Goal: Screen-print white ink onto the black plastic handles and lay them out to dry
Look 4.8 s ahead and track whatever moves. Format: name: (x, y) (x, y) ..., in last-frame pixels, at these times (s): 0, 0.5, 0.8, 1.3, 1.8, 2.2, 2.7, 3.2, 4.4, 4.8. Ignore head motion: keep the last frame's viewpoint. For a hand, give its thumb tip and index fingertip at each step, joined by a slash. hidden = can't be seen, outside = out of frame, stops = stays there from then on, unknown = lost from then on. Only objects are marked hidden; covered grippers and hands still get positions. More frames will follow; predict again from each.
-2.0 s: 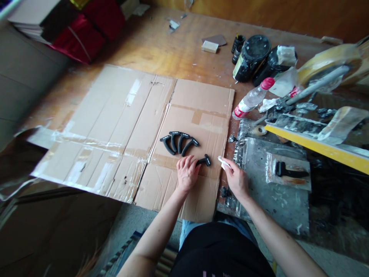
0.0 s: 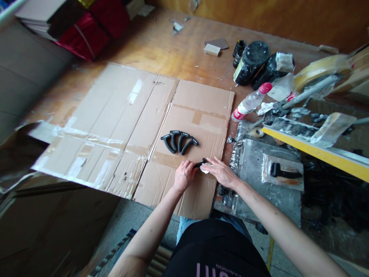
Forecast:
black plastic handle: (199, 164) (203, 175) stops
black plastic handle: (188, 144) (188, 144) (193, 146) (195, 148) (197, 148) (200, 162) stops
black plastic handle: (180, 140) (180, 140) (180, 140) (180, 140) (180, 140) (180, 140) (193, 144) (192, 144) (197, 155) (197, 155)
black plastic handle: (174, 139) (174, 139) (174, 139) (174, 139) (174, 139) (174, 139) (174, 139) (174, 139) (189, 137) (189, 137)
white wiping cloth: (205, 168) (219, 159) (213, 142) (200, 149) (203, 156) (219, 150) (196, 138) (196, 140) (191, 131) (195, 139)
left hand: (196, 168)/(197, 165) (198, 167)/(197, 162) (190, 150)/(191, 146) (192, 151)/(194, 148) (192, 151)/(194, 148) (191, 150)/(189, 145) (191, 149)/(192, 146) (191, 148)/(192, 146) (186, 142)/(186, 142) (185, 142)/(186, 142)
right hand: (210, 171)/(200, 168) (221, 158)/(215, 154) (215, 143)/(210, 137) (206, 156)/(197, 148) (209, 162)/(199, 156) (220, 145)/(218, 142) (201, 141)/(193, 136) (204, 147)/(194, 141) (196, 135)/(188, 130) (200, 142)/(190, 138)

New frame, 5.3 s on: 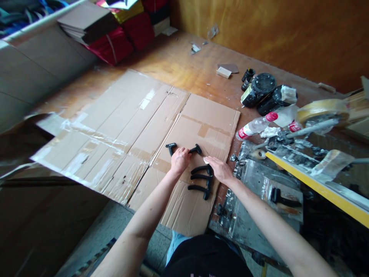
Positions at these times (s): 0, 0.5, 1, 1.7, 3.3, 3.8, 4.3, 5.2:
black plastic handle: (195, 150) (197, 164) stops
black plastic handle: (171, 148) (176, 148) (187, 146) (190, 145) hidden (282, 239) stops
white wiping cloth: (206, 160) (212, 147) hidden hidden hidden hidden hidden hidden
yellow-edged printing screen frame: (318, 171) (318, 171) (318, 171) (318, 171) (366, 246) (319, 244) (312, 242) (318, 244)
small wooden squeegee: (331, 165) (331, 165) (331, 165) (331, 165) (331, 165) (331, 165) (321, 173) (331, 176)
left hand: (190, 155)/(190, 154) (178, 151)/(174, 152) (187, 149)/(187, 149) (188, 149)/(187, 149) unknown
right hand: (211, 164)/(204, 159) (213, 145)/(210, 141) (195, 149)/(187, 144) (204, 157)/(196, 153) (342, 236)/(334, 228) unknown

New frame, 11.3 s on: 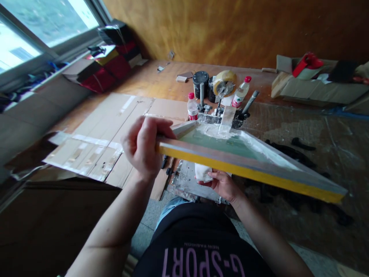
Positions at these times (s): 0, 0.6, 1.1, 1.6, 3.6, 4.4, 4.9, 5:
black plastic handle: hidden hidden hidden hidden (149, 162) (149, 159) (170, 177) (206, 184)
black plastic handle: hidden hidden hidden hidden hidden (161, 148) (177, 154) (196, 158)
black plastic handle: hidden hidden hidden hidden hidden (159, 144) (174, 147) (192, 151)
black plastic handle: hidden hidden hidden hidden hidden (156, 141) (169, 142) (189, 145)
black plastic handle: hidden hidden hidden hidden hidden (151, 140) (160, 141) (179, 142)
white wiping cloth: hidden (209, 176) (211, 155) (208, 135) hidden hidden hidden hidden
yellow-edged printing screen frame: (231, 150) (238, 131) (237, 127) (236, 126) (224, 129) stops
left hand: (150, 120)/(172, 130) (145, 75)/(169, 95) (139, 77)/(170, 96) (137, 72)/(168, 95) (158, 146)/(157, 136) (154, 152)/(157, 147) (171, 156)/(168, 148) (191, 162)/(187, 152)

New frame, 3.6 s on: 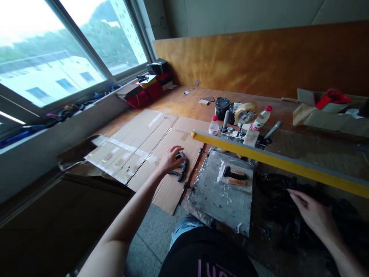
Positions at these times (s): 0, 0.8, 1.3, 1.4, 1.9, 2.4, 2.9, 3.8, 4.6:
black plastic handle: (175, 174) (170, 170) (198, 192) (235, 206) hidden hidden hidden hidden hidden
black plastic handle: hidden (180, 162) (198, 170) (218, 178) hidden hidden hidden hidden hidden
black plastic handle: hidden (180, 157) (196, 163) (215, 170) hidden hidden hidden hidden hidden
black plastic handle: hidden (177, 155) (193, 158) (211, 164) hidden hidden hidden hidden hidden
black plastic handle: hidden (173, 153) (184, 156) (203, 159) hidden hidden hidden hidden hidden
yellow-edged printing screen frame: (268, 156) (268, 156) (268, 156) (268, 156) (268, 156) (268, 156) (233, 190) (228, 186) (233, 187)
small wooden squeegee: (251, 138) (251, 138) (251, 138) (251, 138) (251, 138) (251, 138) (251, 138) (236, 160) (241, 161)
left hand: (184, 160)/(184, 151) (174, 165)/(177, 161) (193, 172)/(190, 163) (213, 181)/(209, 170) (312, 231)/(305, 211) (208, 148)/(212, 144) (196, 180)/(202, 185) (196, 184)/(201, 189) (196, 179)/(201, 185)
right hand: (281, 196)/(277, 192) (174, 172)/(175, 171) (199, 186)/(199, 188) (238, 205)/(231, 200) outside/(356, 244) (325, 218)/(325, 209) (267, 159)/(272, 144) (236, 163)/(240, 162) (243, 165)/(246, 164)

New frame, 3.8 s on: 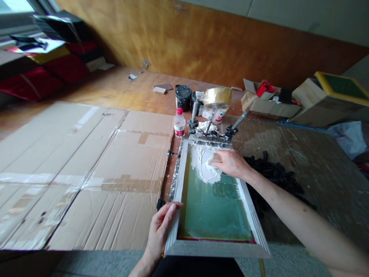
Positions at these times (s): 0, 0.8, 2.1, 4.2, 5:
yellow-edged printing screen frame: (212, 192) (219, 195) (208, 187) (222, 140) (206, 185)
small wooden squeegee: (214, 159) (220, 160) (213, 175) (219, 127) (219, 127)
left hand: (175, 208)/(181, 208) (175, 206)/(182, 207) (179, 204)/(176, 190) unknown
right hand: (214, 162)/(217, 160) (223, 164)/(226, 162) (216, 177)/(213, 179) (230, 177)/(226, 170) (226, 152)/(228, 139)

